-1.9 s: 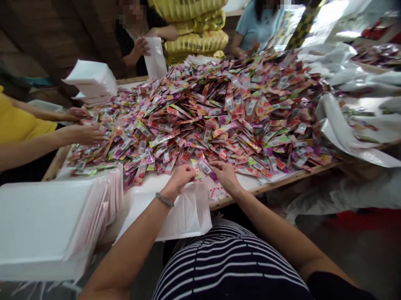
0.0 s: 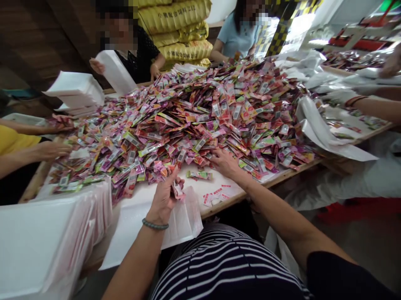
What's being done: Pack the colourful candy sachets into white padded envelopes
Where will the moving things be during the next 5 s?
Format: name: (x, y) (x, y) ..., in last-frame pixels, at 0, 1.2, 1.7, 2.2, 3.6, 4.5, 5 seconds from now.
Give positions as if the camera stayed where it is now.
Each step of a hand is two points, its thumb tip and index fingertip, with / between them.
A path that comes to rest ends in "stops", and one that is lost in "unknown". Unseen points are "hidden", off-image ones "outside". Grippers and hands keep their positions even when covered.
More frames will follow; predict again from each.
bunch of colourful candy sachets: (175, 186) (177, 191) (180, 190) (194, 190) (192, 181) (205, 191) hidden
left hand: (182, 169)/(176, 175) (182, 181)/(180, 186) (183, 182)/(183, 186) (196, 181)/(193, 184) (200, 184)/(191, 174) (182, 217)/(179, 215) (174, 223)/(174, 194)
right hand: (214, 162)/(211, 161) (200, 162)/(189, 156) (218, 164)/(215, 160) unknown

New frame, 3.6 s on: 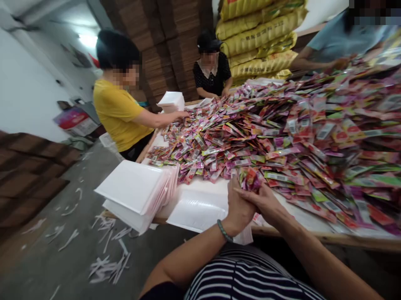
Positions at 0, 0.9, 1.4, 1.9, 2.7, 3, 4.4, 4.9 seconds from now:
white padded envelope: (206, 212) (203, 199) (200, 201) (221, 172) (262, 164) (244, 174) (277, 223) (276, 216)
bunch of colourful candy sachets: (249, 181) (258, 197) hidden hidden hidden hidden hidden hidden
left hand: (256, 187)/(247, 175) (229, 210)/(226, 208) (221, 212)/(225, 188) (227, 177)/(225, 155) (243, 184)/(229, 156) (241, 190)/(233, 173) (270, 180)/(270, 175) (266, 177)/(263, 175)
right hand: (236, 188)/(236, 176) (254, 203)/(249, 187) (228, 198)/(224, 196) (229, 163)/(224, 158) (263, 180)/(260, 170) (251, 188)/(248, 181) (266, 171)/(260, 171) (345, 215)/(347, 221)

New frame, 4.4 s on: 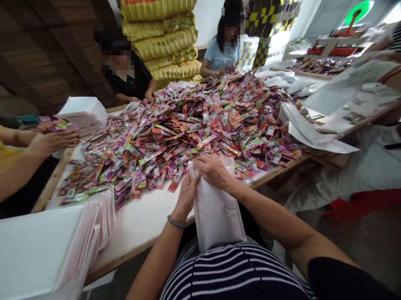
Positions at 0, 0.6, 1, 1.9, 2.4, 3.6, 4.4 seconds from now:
left hand: (202, 173)/(202, 168) (199, 172)/(199, 170) (204, 182)/(199, 176) (186, 205)/(197, 193) (199, 190)/(195, 197) (195, 191)/(190, 191) (177, 200)/(182, 194)
right hand: (198, 166)/(194, 168) (248, 178)/(251, 181) (215, 179)/(215, 177) (229, 195)/(217, 190) (221, 205)/(214, 191) (260, 99)/(259, 105) (193, 189)/(192, 188)

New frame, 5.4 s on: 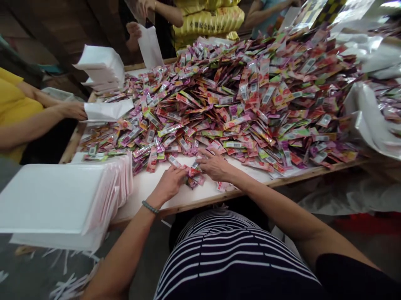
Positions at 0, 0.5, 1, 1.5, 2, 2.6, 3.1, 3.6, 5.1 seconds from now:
bunch of colourful candy sachets: (194, 175) (195, 185) (199, 185) (201, 185) (200, 187) (201, 187) (201, 187) (198, 184) (195, 180)
left hand: (182, 179)/(188, 174) (188, 191)/(189, 180) (196, 192)/(198, 182) (196, 192)/(197, 179) (196, 193)/(199, 182) (196, 193)/(199, 182) (196, 193)/(199, 183) (196, 191)/(193, 174) (191, 186)/(191, 167)
right hand: (203, 169)/(201, 171) (194, 170)/(193, 166) (211, 156)/(210, 159) (204, 165)/(206, 154) (211, 158)/(213, 162) (210, 152)/(209, 153) (213, 163)/(212, 164) (214, 156)/(212, 154) (197, 175)/(192, 172)

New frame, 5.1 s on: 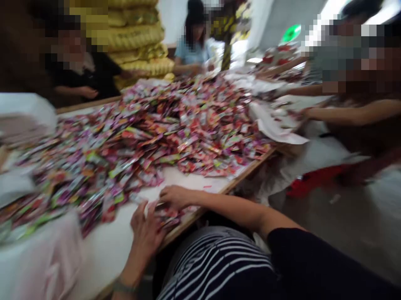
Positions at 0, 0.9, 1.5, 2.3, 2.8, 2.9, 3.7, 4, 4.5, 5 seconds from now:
white padded envelope: (16, 267) (16, 267) outside (127, 202) (128, 217) (139, 200) (92, 227) (86, 235) (79, 293) (128, 247)
bunch of colourful candy sachets: (167, 214) (156, 226) (164, 213) (174, 198) (158, 200) (157, 190) (109, 213) (111, 215) hidden hidden
left hand: (165, 222)/(159, 201) (142, 234)/(140, 215) outside/(11, 287) (165, 205)/(168, 202) (146, 194)/(145, 198) (130, 190)/(126, 192) (87, 202)/(84, 207) (86, 213)/(83, 218) (60, 268)/(54, 261) (157, 235)/(163, 231)
right hand: (168, 208)/(163, 206) (171, 225)/(153, 229) (174, 213)/(160, 209) (174, 205)/(166, 204) (159, 194)/(150, 194) (155, 180)/(137, 178) (118, 207)/(113, 209) (114, 211)/(131, 212) (140, 166)/(145, 169) (181, 182)/(177, 186)

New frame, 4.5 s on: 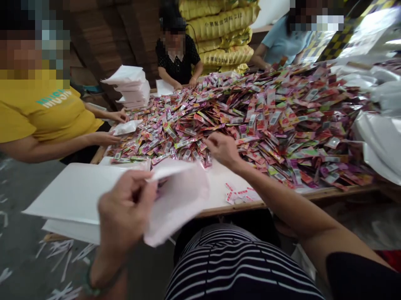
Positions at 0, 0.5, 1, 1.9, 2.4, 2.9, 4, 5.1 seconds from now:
white padded envelope: (172, 198) (179, 196) (187, 194) stops
bunch of colourful candy sachets: hidden hidden (226, 178) (231, 167) (199, 167) (207, 165) (215, 155) (225, 166)
left hand: (158, 181)/(155, 176) (196, 201)/(201, 200) (209, 169)/(212, 167) (222, 172)/(225, 172) (202, 163)/(199, 159) (212, 153)/(210, 161) (229, 158)/(223, 160) (235, 166)/(229, 166)
right hand: (203, 140)/(204, 145) (226, 169)/(221, 171) (245, 168)/(243, 163) (256, 168)/(253, 165) (224, 153)/(223, 152) (205, 173)/(206, 173) (259, 164)/(256, 161) (242, 164)/(237, 158)

